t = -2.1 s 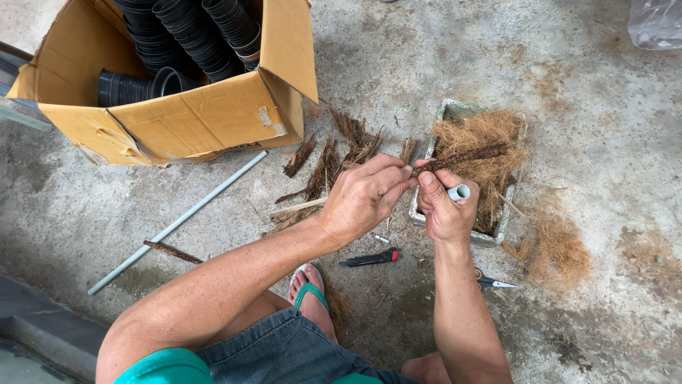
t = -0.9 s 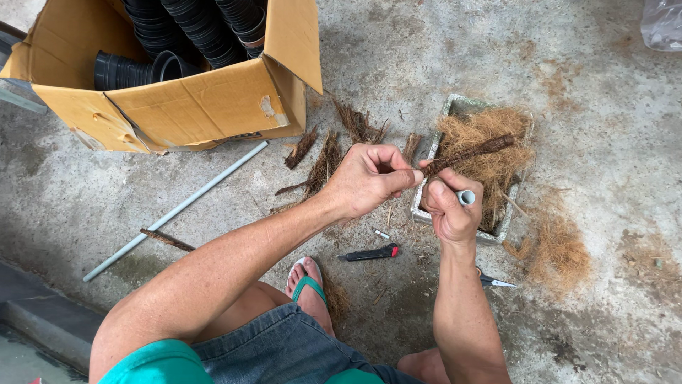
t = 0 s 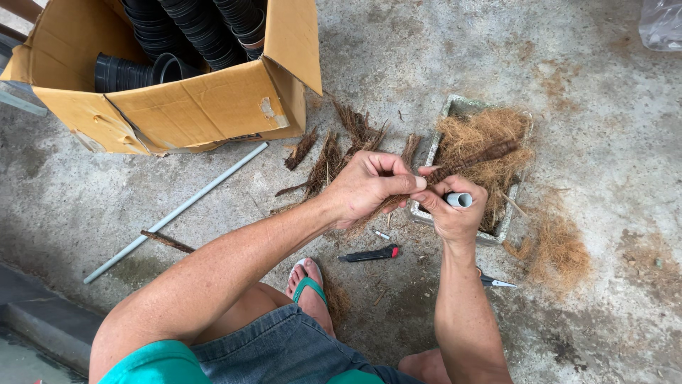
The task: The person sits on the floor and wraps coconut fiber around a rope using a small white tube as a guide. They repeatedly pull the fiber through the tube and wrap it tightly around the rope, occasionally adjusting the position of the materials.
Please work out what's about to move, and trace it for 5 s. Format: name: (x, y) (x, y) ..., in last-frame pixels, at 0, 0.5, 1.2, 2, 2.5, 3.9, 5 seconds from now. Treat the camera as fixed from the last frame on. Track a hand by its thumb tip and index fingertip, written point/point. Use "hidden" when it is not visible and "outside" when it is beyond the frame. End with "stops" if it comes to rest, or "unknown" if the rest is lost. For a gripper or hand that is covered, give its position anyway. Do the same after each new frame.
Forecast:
wooden stick wrapped in coconut fiber: (430, 179) (430, 176) (421, 175) (434, 171) (436, 173) (426, 179) (407, 154)
small white tube: (459, 199) (462, 202) (472, 195) (471, 196) (467, 201) (470, 201) (416, 224)
left hand: (419, 183)/(410, 192) (418, 186)/(418, 190) (421, 187)/(415, 167) (413, 196)/(432, 175) (420, 206)/(444, 177) (414, 185)/(425, 178) (404, 162)/(409, 152)
right hand: (416, 194)/(429, 197) (430, 185)/(428, 187) (440, 178)/(448, 203) (443, 184)/(452, 206) (442, 192)/(443, 210) (435, 192)/(446, 188) (391, 211)/(387, 200)

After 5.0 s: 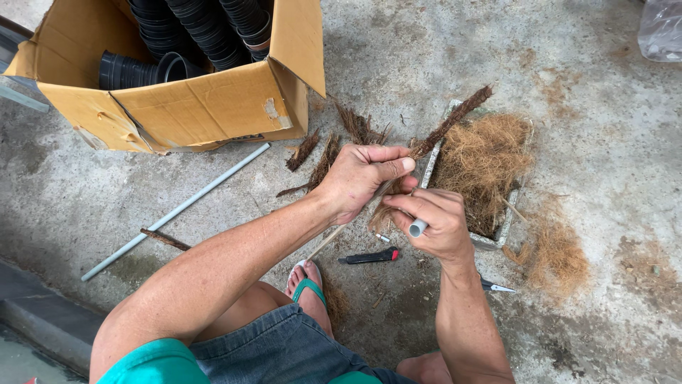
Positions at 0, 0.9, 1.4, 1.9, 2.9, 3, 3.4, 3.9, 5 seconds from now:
wooden stick wrapped in coconut fiber: (411, 156) (423, 162) (424, 164) (427, 169) (424, 167) (424, 169) (426, 183) (433, 181) (389, 138)
small white tube: (419, 226) (447, 210) (452, 205) (454, 204) (462, 199) (462, 198) (459, 201) (463, 198) (435, 210)
left hand: (408, 164)/(413, 154) (417, 172)/(421, 157) (417, 175)/(423, 159) (421, 177)/(430, 162) (416, 178)/(421, 167) (417, 179)/(422, 169) (415, 191)/(419, 187) (421, 188)/(421, 182) (386, 146)/(383, 138)
right hand: (394, 212)/(390, 201) (427, 183)/(425, 200) (431, 184)/(430, 204) (437, 179)/(431, 200) (433, 178)/(437, 183) (432, 179)/(440, 180) (430, 193)/(428, 167) (438, 185)/(434, 180) (415, 189)/(413, 190)

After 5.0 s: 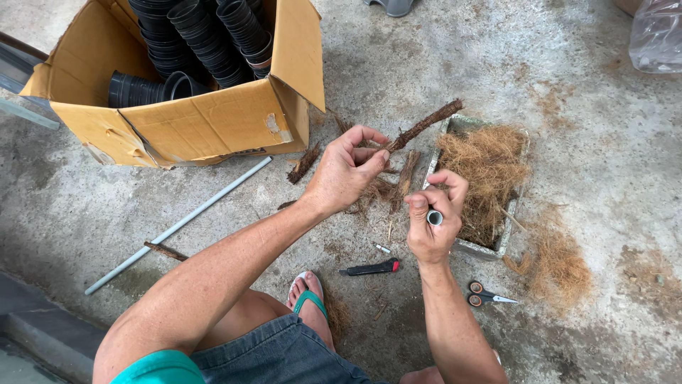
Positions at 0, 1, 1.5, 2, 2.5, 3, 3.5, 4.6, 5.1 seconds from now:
wooden stick wrapped in coconut fiber: (388, 148) (386, 164) (397, 209) (409, 227) (398, 176) (375, 166) (392, 231) (374, 182) (405, 226)
small white tube: (434, 218) (391, 233) (452, 213) (457, 188) (423, 186) (373, 228) (430, 195) (380, 227) (444, 189)
left hand: (384, 156)/(382, 149) (377, 174)/(372, 171) (382, 215)/(381, 208) (390, 227)/(388, 226) (391, 184)/(392, 183) (360, 170)/(362, 175) (380, 231)/(381, 233) (355, 177)/(361, 182) (386, 225)/(384, 223)
right hand: (413, 198)/(412, 199) (378, 219)/(396, 228) (424, 206)/(438, 212) (430, 202)/(449, 203) (405, 190)/(408, 198) (365, 220)/(376, 225) (407, 214)/(425, 213) (379, 211)/(382, 220) (418, 202)/(434, 203)

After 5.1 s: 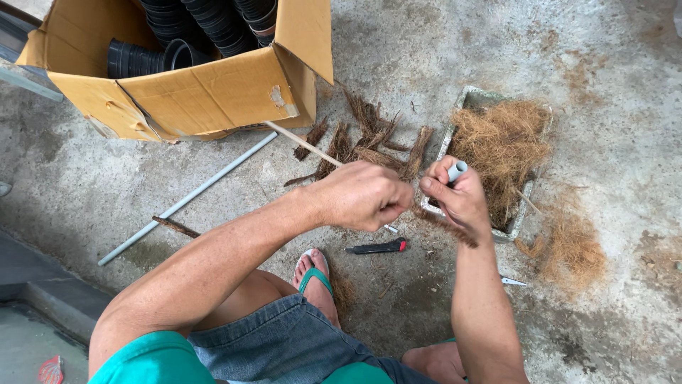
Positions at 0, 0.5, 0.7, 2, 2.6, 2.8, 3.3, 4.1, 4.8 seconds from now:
wooden stick wrapped in coconut fiber: (413, 210) (382, 147) (380, 141) (395, 182) (375, 146) (378, 146) (391, 199) (379, 140) (389, 215)
small white tube: (456, 171) (417, 179) (401, 191) (426, 172) (370, 197) (371, 208) (441, 195) (394, 188) (430, 189)
left hand: (393, 209)/(390, 207) (383, 154)/(384, 142) (379, 150)/(377, 138) (392, 192)/(396, 183) (372, 152)/(366, 147) (369, 153)/(365, 149) (379, 193)/(376, 194) (372, 148)/(368, 144) (373, 209)/(376, 210)
right hand: (427, 184)/(444, 185) (397, 177)/(402, 190) (377, 185)/(386, 196) (421, 184)/(411, 179) (361, 197)/(370, 196) (363, 207)/(374, 202) (416, 194)/(430, 202) (370, 181)/(381, 194) (402, 206)/(425, 206)

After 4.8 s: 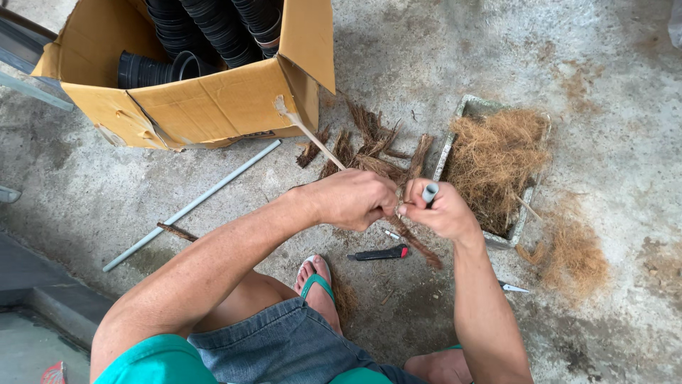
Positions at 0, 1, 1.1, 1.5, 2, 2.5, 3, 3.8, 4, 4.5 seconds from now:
wooden stick wrapped in coconut fiber: (390, 218) (380, 160) (380, 167) (389, 206) (402, 172) (410, 179) (412, 182) (418, 175) (418, 168) (390, 138)
small white tube: (430, 193) (372, 199) (370, 202) (420, 191) (436, 180) (450, 185) (454, 187) (448, 188) (450, 186) (400, 205)
left hand: (374, 212)/(377, 213) (378, 167)/(378, 156) (372, 171)/(368, 167) (381, 201)/(380, 205) (404, 181)/(410, 171) (408, 195)/(407, 172) (414, 195)/(415, 172) (412, 185)/(418, 172) (413, 177)/(417, 168) (386, 150)/(386, 136)
right hand: (403, 210)/(426, 209) (362, 202)/(372, 199) (367, 207)/(376, 201) (399, 206)/(411, 206) (423, 191)/(414, 162) (429, 183)/(422, 168) (433, 185)/(425, 172) (429, 181)/(418, 169) (436, 179)/(434, 165) (383, 186)/(396, 202)

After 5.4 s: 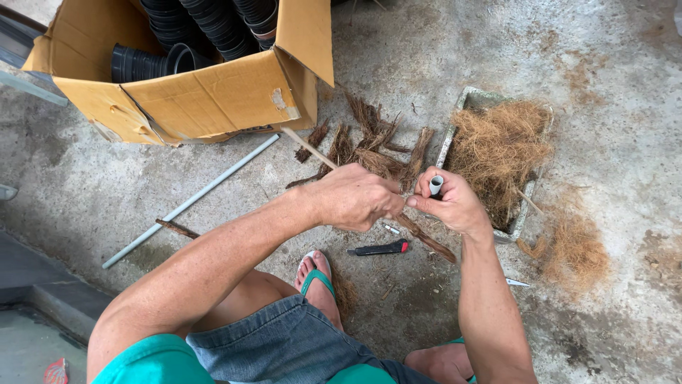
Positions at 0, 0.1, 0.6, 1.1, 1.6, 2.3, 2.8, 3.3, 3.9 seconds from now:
wooden stick wrapped in coconut fiber: (399, 217) (400, 213) (383, 144) (386, 147) (384, 140) (393, 215) (381, 137) (375, 161) (391, 199)
small white tube: (436, 185) (434, 180) (391, 187) (379, 203) (374, 205) (444, 182) (405, 173) (374, 208) (415, 176)
left hand: (380, 211)/(382, 214) (387, 214)/(390, 214) (379, 150)/(375, 150) (380, 159)/(393, 128) (367, 146)/(372, 141) (381, 212)/(383, 212) (374, 146)/(370, 147) (356, 165)/(364, 167) (380, 211)/(380, 201)
right hand: (411, 202)/(424, 197) (414, 198)/(425, 196) (368, 186)/(381, 195) (370, 193)/(379, 200) (364, 194)/(378, 202) (415, 192)/(430, 191) (382, 173)/(390, 184) (371, 195)/(377, 203) (400, 188)/(406, 191)

